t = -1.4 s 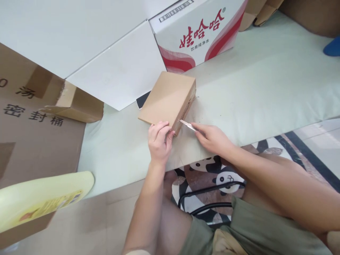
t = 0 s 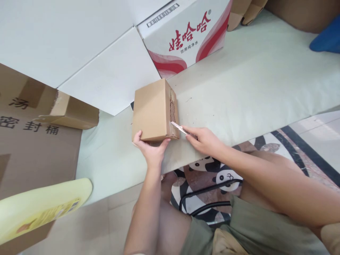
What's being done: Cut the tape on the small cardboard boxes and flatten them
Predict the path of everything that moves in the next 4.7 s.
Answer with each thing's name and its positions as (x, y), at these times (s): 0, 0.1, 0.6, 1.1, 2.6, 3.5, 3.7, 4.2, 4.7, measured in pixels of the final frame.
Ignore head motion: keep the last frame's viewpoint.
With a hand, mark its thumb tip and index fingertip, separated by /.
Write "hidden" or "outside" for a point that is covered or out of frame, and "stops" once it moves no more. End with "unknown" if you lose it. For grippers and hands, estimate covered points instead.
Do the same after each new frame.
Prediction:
small brown cardboard box: (155, 111) (154, 112) (155, 112) (156, 113) (159, 116) (149, 106) (140, 110) (148, 116) (163, 116)
white utility knife: (182, 130) (183, 129) (191, 126) (187, 130) (213, 131) stops
left hand: (168, 139)/(139, 132) (168, 139)/(140, 132) (168, 140)/(144, 133) (168, 140)/(144, 134) (139, 142)/(141, 146) (171, 146)/(142, 131) (169, 151)/(141, 133) (136, 136)/(139, 133) (141, 138)/(144, 133)
right hand: (187, 135)/(177, 126) (188, 135)/(179, 126) (198, 133)/(189, 126) (192, 136)/(183, 129) (185, 135)/(183, 119) (186, 134)/(176, 117) (181, 143)/(170, 129) (189, 128)/(184, 122) (183, 137)/(177, 128)

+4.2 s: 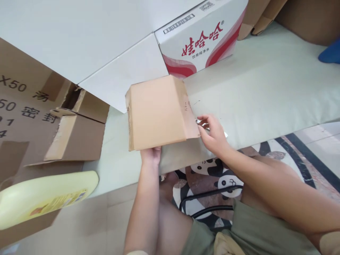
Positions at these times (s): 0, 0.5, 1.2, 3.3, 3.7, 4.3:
small brown cardboard box: (159, 113) (173, 115) (175, 111) (194, 162) (184, 148) (169, 127)
left hand: (146, 132)/(148, 130) (150, 134)/(153, 131) (156, 135)/(147, 133) (158, 137)/(156, 144) unknown
right hand: (198, 127)/(194, 121) (192, 136)/(186, 126) (197, 124)/(204, 119) unknown

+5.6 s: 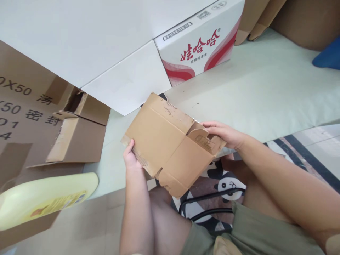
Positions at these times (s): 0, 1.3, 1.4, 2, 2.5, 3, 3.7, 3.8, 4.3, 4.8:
small brown cardboard box: (169, 142) (162, 142) (163, 142) (165, 139) (161, 139) (158, 142) (156, 138) (154, 133) (148, 126) (148, 133)
left hand: (134, 140)/(137, 136) (127, 140)/(135, 132) (130, 139)/(136, 132) unknown
right hand: (201, 133)/(197, 131) (196, 126)/(194, 129) (196, 127)/(194, 129) (199, 122)/(200, 128) (194, 129)/(194, 122) (194, 140)/(191, 138) (195, 134)/(193, 135) (197, 124)/(195, 120) (196, 126)/(201, 114) (190, 138)/(195, 140)

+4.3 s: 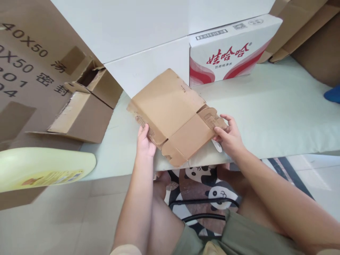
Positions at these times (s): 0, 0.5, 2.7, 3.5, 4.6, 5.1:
small brown cardboard box: (174, 115) (184, 119) (309, 23) stops
white utility knife: (217, 145) (217, 145) (217, 145) (203, 133) (37, 143) (78, 128)
small brown cardboard box: (81, 118) (81, 118) (81, 118) (81, 118) (90, 131) (120, 120)
left hand: (147, 124)/(147, 121) (148, 124)/(153, 120) (183, 130)/(182, 135) (172, 133)/(174, 137) (147, 138)/(149, 142) (130, 145)/(127, 155)
right hand: (213, 127)/(218, 118) (207, 137)/(208, 141) (268, 87)/(271, 81) (209, 140)/(209, 135) (64, 141)/(64, 142) (99, 121)/(106, 125)

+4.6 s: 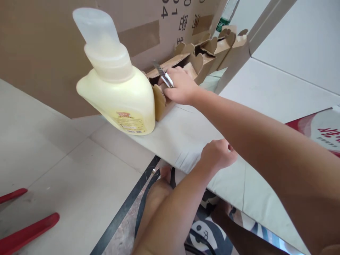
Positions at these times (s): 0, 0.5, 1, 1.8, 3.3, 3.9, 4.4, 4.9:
white utility knife: (165, 77) (273, 112) outside hidden outside outside outside (339, 199)
small brown cardboard box: (164, 92) (201, 106) (257, 185) (211, 153) (223, 132) (198, 145) (194, 142) (195, 142)
left hand: (237, 151)/(232, 154) (259, 158)/(253, 167) (296, 172)/(288, 147) (268, 150)/(271, 139) (252, 150)/(240, 144) (253, 152)/(249, 155) (246, 155)/(239, 150) (250, 160)/(242, 154)
right hand: (165, 90)/(161, 90) (243, 108)/(244, 118) outside outside outside/(330, 193) unknown

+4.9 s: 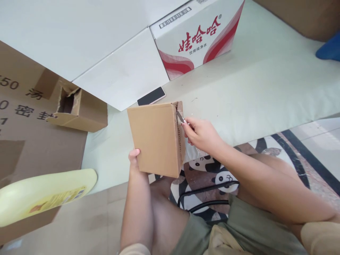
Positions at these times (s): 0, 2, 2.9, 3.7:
white utility knife: (183, 121) (213, 122) stops
small brown cardboard box: (156, 140) (163, 115) (165, 114) (172, 111)
left hand: (137, 148)/(147, 138) (160, 130)/(157, 125) (146, 140)/(140, 130) (156, 138)/(148, 128)
right hand: (183, 125)/(188, 135) (181, 128)/(179, 109) (182, 126)/(191, 103) (195, 113)/(192, 106)

